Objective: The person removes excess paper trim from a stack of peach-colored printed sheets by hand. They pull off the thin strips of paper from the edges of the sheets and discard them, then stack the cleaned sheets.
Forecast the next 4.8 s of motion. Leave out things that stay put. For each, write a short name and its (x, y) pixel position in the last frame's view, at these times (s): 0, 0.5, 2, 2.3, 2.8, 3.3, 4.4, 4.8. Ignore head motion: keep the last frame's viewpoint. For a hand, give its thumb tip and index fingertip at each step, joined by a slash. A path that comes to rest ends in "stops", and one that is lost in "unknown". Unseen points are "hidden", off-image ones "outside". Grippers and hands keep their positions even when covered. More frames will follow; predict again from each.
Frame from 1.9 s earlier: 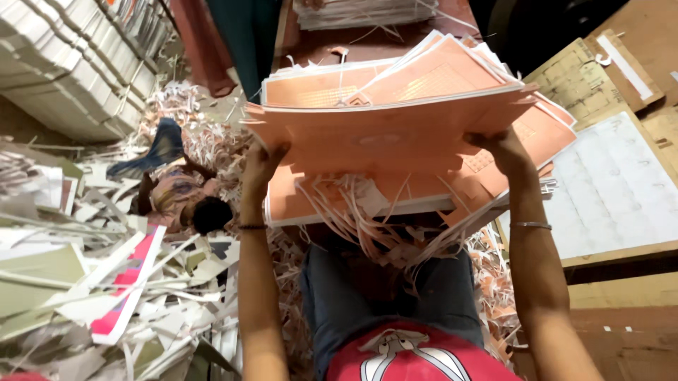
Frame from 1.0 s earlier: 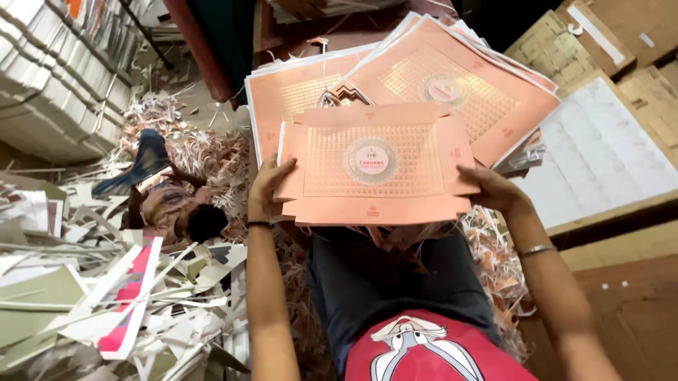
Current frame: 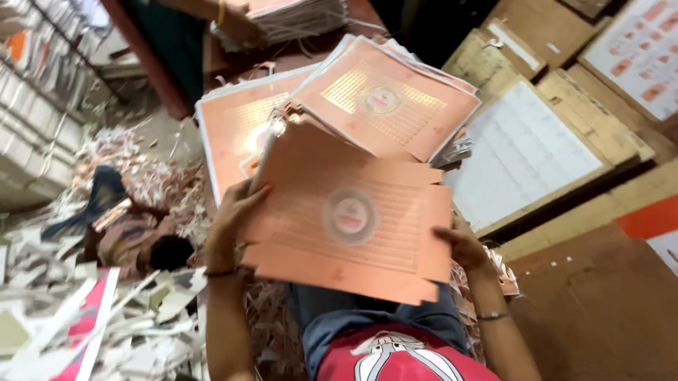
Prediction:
trimmed peach printed sheets: (350, 216) (432, 239) outside outside hidden hidden hidden hidden
peach printed sheets with white trim: (383, 101) (383, 101) (383, 101) (383, 101) (383, 101) (383, 101) (383, 101) (468, 20)
left hand: (267, 189)/(270, 182) (360, 190)/(363, 183) (499, 138)/(497, 144) (477, 149)/(474, 153) (467, 160)/(464, 165) unknown
right hand: (435, 232)/(426, 215) (508, 305)/(496, 288) unknown

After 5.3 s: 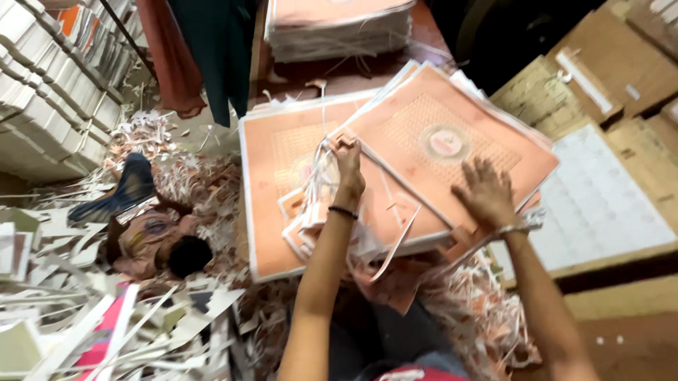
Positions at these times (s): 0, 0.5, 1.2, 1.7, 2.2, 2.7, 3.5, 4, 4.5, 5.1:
peach printed sheets with white trim: (445, 143) (418, 172) (374, 262) (391, 240) (407, 173) (410, 180) (405, 246) (363, 294) (336, 330) (356, 252)
left hand: (361, 138)/(358, 148) (371, 175)/(371, 171) (299, 242)/(302, 251) (314, 236)/(303, 225) (359, 190)/(343, 179) (400, 239)/(357, 213) (337, 294)/(332, 280) (306, 342)/(310, 325) (290, 337)/(316, 317) (308, 325)/(316, 300)
right hand: (454, 187)/(468, 161) (419, 220)/(435, 191) (455, 269)/(485, 246) (507, 228)/(509, 223) (466, 151)/(468, 152) (455, 161)/(487, 155) (485, 254)/(494, 252) (418, 352)/(419, 329) outside/(433, 362) (438, 245)/(442, 229)

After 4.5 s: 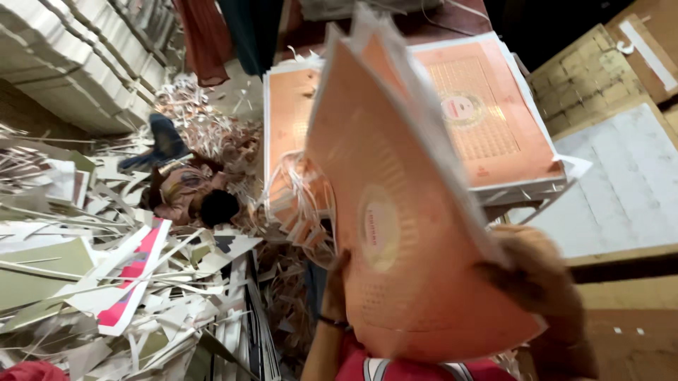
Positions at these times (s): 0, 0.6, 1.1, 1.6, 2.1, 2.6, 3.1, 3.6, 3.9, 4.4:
peach printed sheets with white trim: (387, 224) (403, 180) (412, 175) (420, 162) (426, 124) (418, 123) (413, 132) (412, 132) (420, 146) (420, 143)
left hand: (341, 250)/(364, 238) (357, 243)/(363, 225) (380, 244)/(380, 229) (396, 212)/(409, 225) (412, 159)/(425, 179) (393, 191)/(402, 191) (392, 194)/(384, 190) (422, 190)/(438, 167) (403, 193)/(416, 177) (399, 182)/(414, 169)
right hand: (473, 266)/(478, 240) (485, 181)/(490, 168) (473, 260)/(465, 243) (434, 255)/(419, 240) (435, 199)/(420, 195) (452, 207)/(439, 207) (450, 186)/(437, 204) (448, 195)/(433, 192) (428, 216)/(423, 207) (439, 182)/(427, 195)

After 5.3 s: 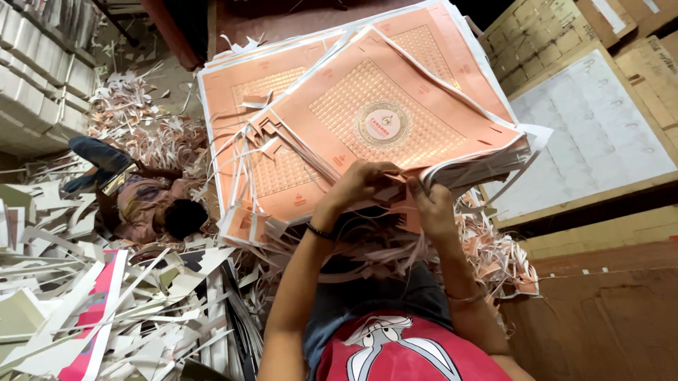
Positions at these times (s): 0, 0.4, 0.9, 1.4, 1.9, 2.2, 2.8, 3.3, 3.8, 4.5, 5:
peach printed sheets with white trim: (382, 125) (384, 134) (387, 135) (373, 125) (373, 147) (339, 148) (332, 162) (321, 163) (375, 160) (333, 148) (332, 158)
left hand: (390, 186)/(402, 173) (394, 190)/(402, 180) (397, 185)/(409, 174) (381, 162)/(388, 153) (352, 187)/(359, 186) (315, 179)/(320, 173) (299, 176)/(303, 169) (298, 262)/(288, 247) (363, 191)/(364, 184) (344, 195)/(358, 204) (345, 204)/(367, 199)
right hand: (411, 179)/(412, 197) (425, 171)/(413, 181) (422, 177)/(414, 180) (432, 192)/(426, 178) (476, 170)/(450, 171) (437, 207)/(428, 198) (425, 222)/(414, 232) (394, 244)/(391, 255) (425, 248)/(423, 258) (403, 210)/(387, 215) (381, 228)/(386, 243)

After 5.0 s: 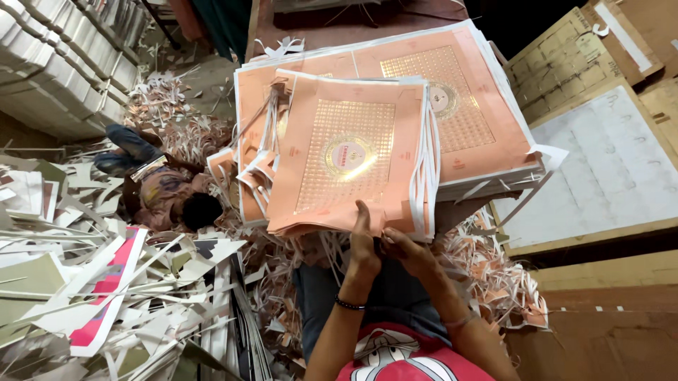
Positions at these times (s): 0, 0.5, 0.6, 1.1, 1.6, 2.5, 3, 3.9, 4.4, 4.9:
peach printed sheets with white trim: (347, 157) (353, 154) (352, 153) (350, 155) (345, 147) (337, 149) (329, 143) (334, 106) (289, 146) (296, 141)
bunch of paper trim strips: hidden (404, 228) (407, 229) (400, 258) (394, 262) (355, 266) stops
left hand: (356, 203)/(378, 200) (344, 199)/(364, 187) (346, 201)/(370, 193) (341, 214)/(364, 209) (282, 179)/(308, 170) (295, 170)/(269, 136) (279, 115)/(274, 136) (309, 113)/(308, 110) (311, 186)/(328, 186) (307, 178)/(327, 181)
right hand: (389, 230)/(392, 245) (399, 224)/(392, 214) (407, 223)/(401, 213) (393, 242)/(391, 239) (392, 262)/(384, 257) (366, 152)/(370, 155) (395, 189)/(386, 169) (364, 189)/(361, 176) (327, 195)/(328, 185) (357, 212)/(363, 198)

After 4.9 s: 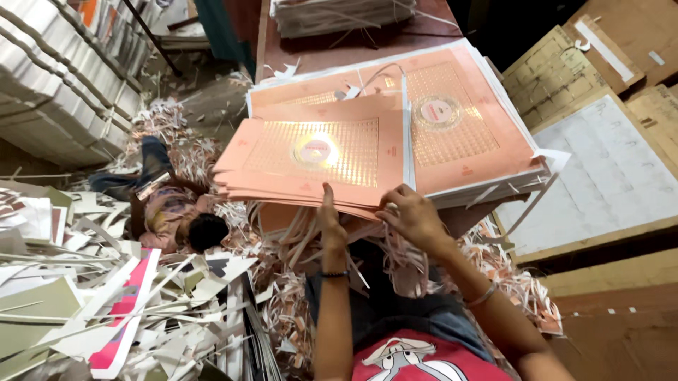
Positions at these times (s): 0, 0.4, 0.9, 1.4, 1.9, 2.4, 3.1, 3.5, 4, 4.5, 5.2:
peach printed sheets with white trim: (315, 151) (312, 159) (312, 161) (321, 148) (320, 138) (330, 148) (335, 144) (336, 143) (332, 141) (336, 146) (329, 145)
bunch of paper trim strips: (408, 267) (408, 267) (408, 267) (384, 254) (386, 273) (386, 273) (402, 280) (392, 282) stops
left hand: (326, 187)/(344, 189) (335, 197)/(340, 197) (348, 207)/(359, 206) (333, 204)/(344, 206) (336, 195)/(350, 201) (364, 208)/(372, 231) (322, 200)/(344, 206) (330, 202)/(339, 225) (339, 197)/(349, 204) (356, 206)/(367, 226) (329, 204)/(352, 215)
right hand: (379, 217)/(384, 203) (376, 216)/(395, 197) (373, 224)/(385, 227) (399, 226)/(396, 237) (435, 273)/(438, 257) (379, 222)/(369, 225) (422, 291)/(420, 292) (406, 252)/(409, 232) (405, 205)/(397, 220) (372, 225)/(379, 231) (368, 234)/(363, 237)

